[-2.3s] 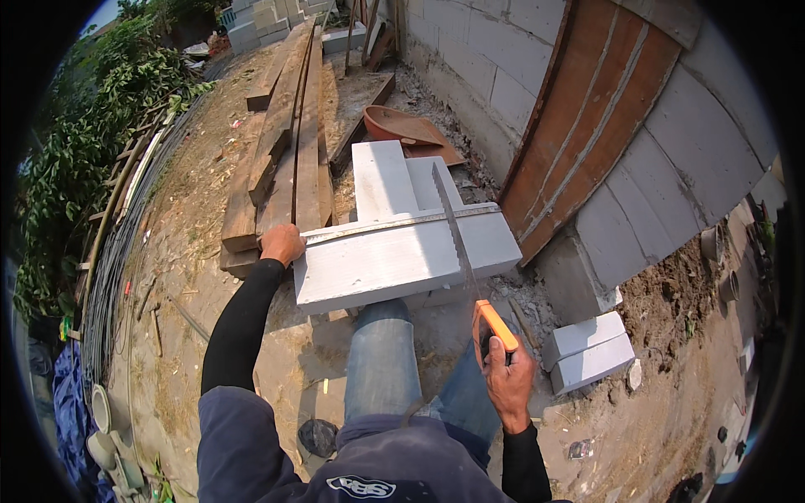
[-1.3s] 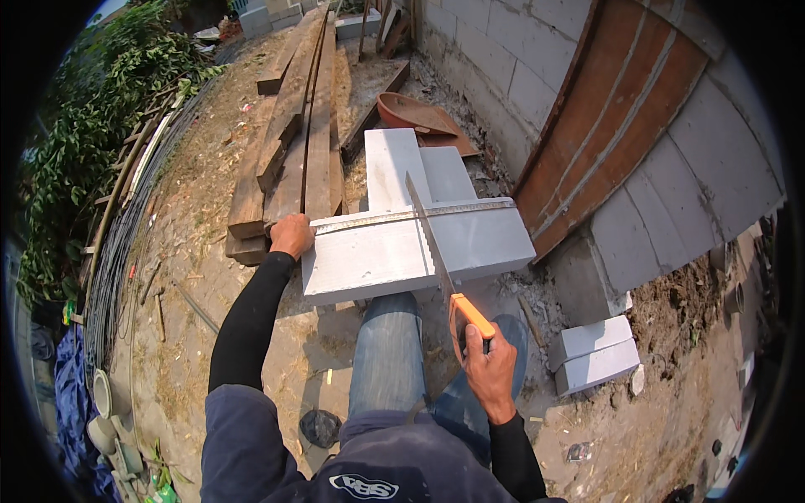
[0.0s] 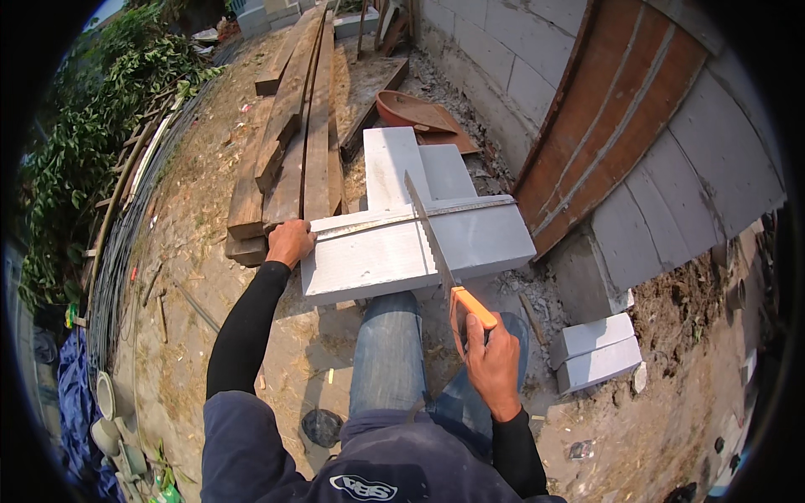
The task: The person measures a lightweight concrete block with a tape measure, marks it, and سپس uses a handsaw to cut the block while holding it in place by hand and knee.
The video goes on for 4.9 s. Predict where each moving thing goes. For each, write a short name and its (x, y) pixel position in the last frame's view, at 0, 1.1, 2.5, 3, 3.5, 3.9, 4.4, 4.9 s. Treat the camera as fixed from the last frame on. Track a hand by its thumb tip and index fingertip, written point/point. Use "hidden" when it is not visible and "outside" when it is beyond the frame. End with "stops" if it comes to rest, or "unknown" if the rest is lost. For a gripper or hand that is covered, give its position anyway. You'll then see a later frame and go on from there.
handsaw with orange handle: (443, 267) (496, 255) (550, 280) (554, 281) (446, 283) stops
yellow and black tape measure: (314, 228) (322, 312) (328, 297) (315, 303) (318, 301) (319, 299) (318, 299) (323, 323)
left hand: (314, 236)/(306, 231) (313, 310)/(304, 312) (323, 295)/(312, 294) (312, 302)/(301, 302) (315, 302)/(306, 303) (316, 299)/(306, 299) (315, 299)/(306, 300) (327, 325)/(317, 323)
right hand: (471, 319)/(476, 321) (514, 343)/(518, 336) (557, 378)/(546, 372) (560, 377)/(550, 374) (463, 356)/(467, 368) (455, 350)/(461, 362) (451, 349)/(458, 361) (452, 352)/(461, 367)

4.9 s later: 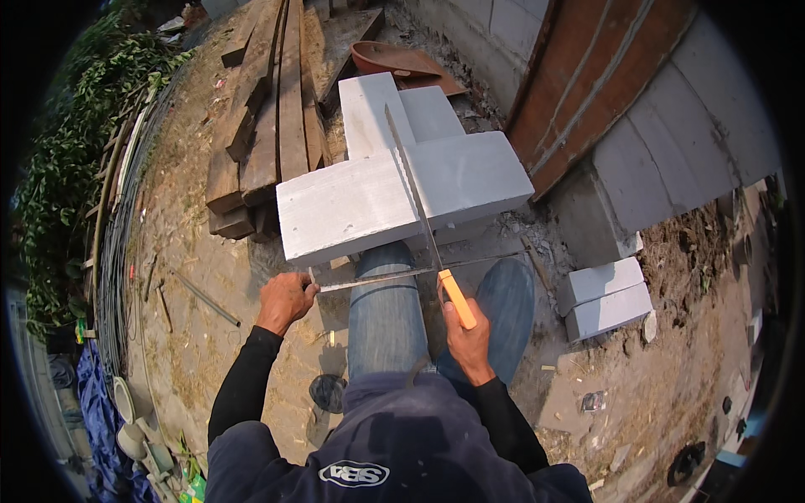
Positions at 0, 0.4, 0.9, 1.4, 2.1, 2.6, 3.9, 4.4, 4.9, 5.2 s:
handsaw with orange handle: (428, 231) (438, 248) (426, 240) (424, 244) (429, 230) (439, 259) (438, 270) (437, 236) (431, 230) (430, 230)
yellow and black tape measure: (309, 285) (287, 319) (279, 281) (271, 236) (294, 198) stops
left hand: (314, 288)/(305, 287) (299, 327)/(283, 321) (269, 333)/(255, 318) (298, 221)/(285, 213) (374, 167)/(365, 151) (379, 166)/(366, 158) (376, 168)/(365, 160) (365, 161)/(353, 146) (371, 193)/(363, 174) (369, 195)/(363, 177)
right hand: (447, 305)/(458, 320) (454, 326)/(461, 340) (439, 320)/(449, 333) (445, 316)/(453, 330) (460, 319)/(463, 327) (471, 356)/(476, 359) (468, 377)/(477, 387) (445, 302)/(458, 288) (443, 294)/(449, 279) (442, 294)/(449, 279)

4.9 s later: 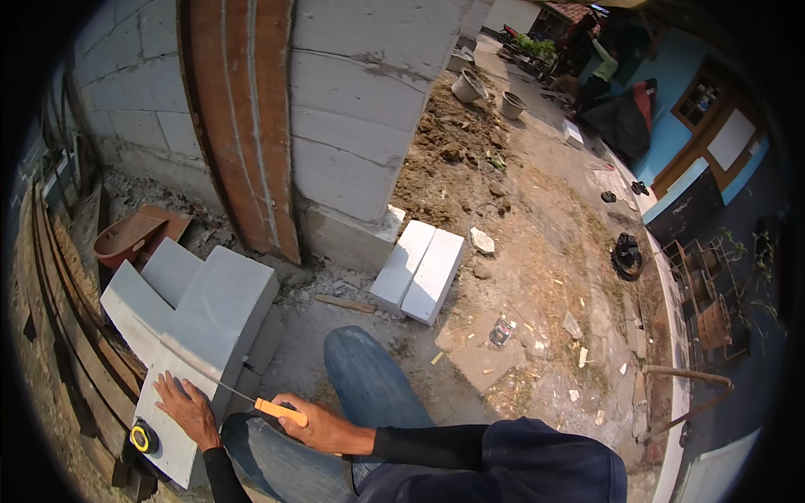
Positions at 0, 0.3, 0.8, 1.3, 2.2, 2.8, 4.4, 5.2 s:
handsaw with orange handle: (228, 387) (227, 387) (227, 388) (240, 387) (250, 388) (216, 381) (247, 389) (213, 369)
left hand: (182, 384)/(165, 374) (183, 386)/(168, 376) (183, 385)/(169, 376) (186, 383)/(173, 373) (194, 379)/(178, 369) (158, 359)/(157, 357) (157, 353)/(164, 363) (158, 350)/(163, 359)
right hand: (282, 422)/(275, 406) (282, 422)/(276, 405) (280, 422)/(275, 403) (293, 423)/(283, 402) (340, 423)/(330, 407) (289, 406)/(279, 391) (334, 426)/(324, 406) (309, 409)/(298, 389)

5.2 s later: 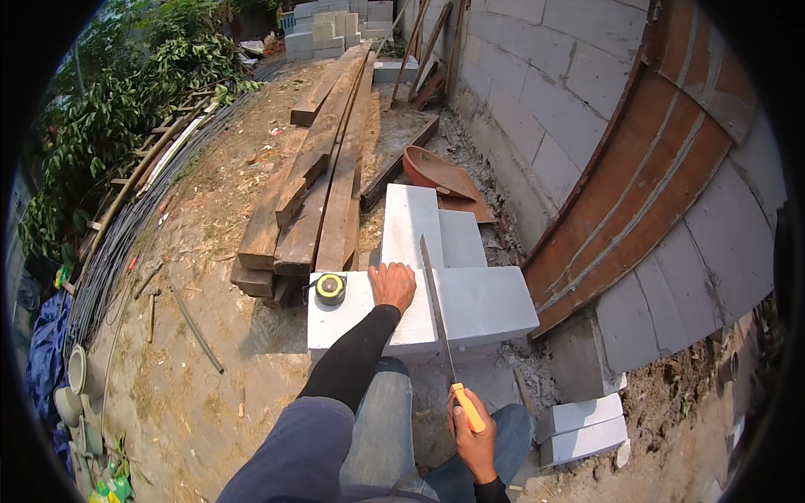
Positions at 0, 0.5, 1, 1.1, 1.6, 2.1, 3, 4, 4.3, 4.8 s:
handsaw with orange handle: (441, 333) (442, 347) (446, 369) (453, 398) (455, 395) (452, 378) (456, 382) (449, 336) (454, 388) (453, 375)
right hand: (459, 427)/(469, 409) (462, 430)/(468, 414) (465, 456)/(474, 438) (467, 481)/(478, 463) (471, 480)/(482, 462) (471, 462)/(478, 446) (471, 466)/(480, 449) (465, 425)/(473, 408) (469, 474)/(481, 454) (468, 463)/(479, 445)

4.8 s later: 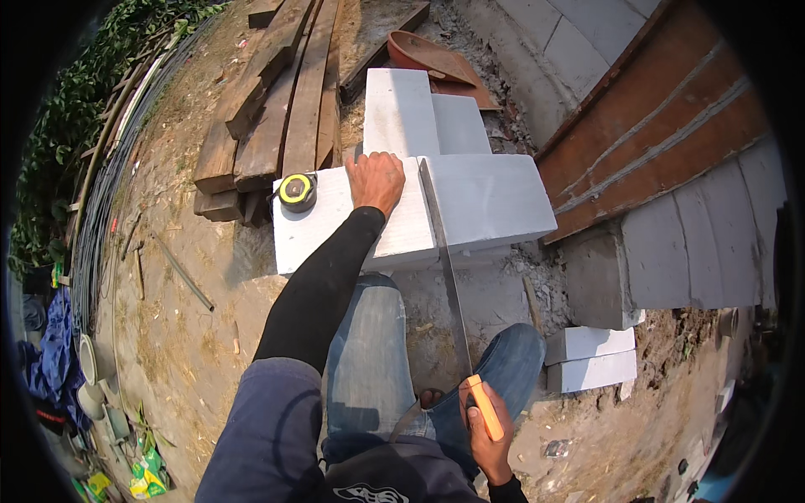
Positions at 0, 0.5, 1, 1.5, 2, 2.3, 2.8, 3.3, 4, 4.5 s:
handsaw with orange handle: (450, 292) (442, 255) (433, 241) (439, 243) (438, 246) (450, 274) (442, 246) (445, 247) (452, 301) (449, 279)
right hand: (469, 402)/(481, 379) (465, 362)/(477, 338) (462, 340)/(472, 316) (457, 338)/(466, 314) (466, 340)/(471, 318) (475, 372)/(485, 347) (466, 349)/(474, 327) (461, 337)/(467, 315) (474, 398)/(481, 376) (468, 377)/(475, 355)

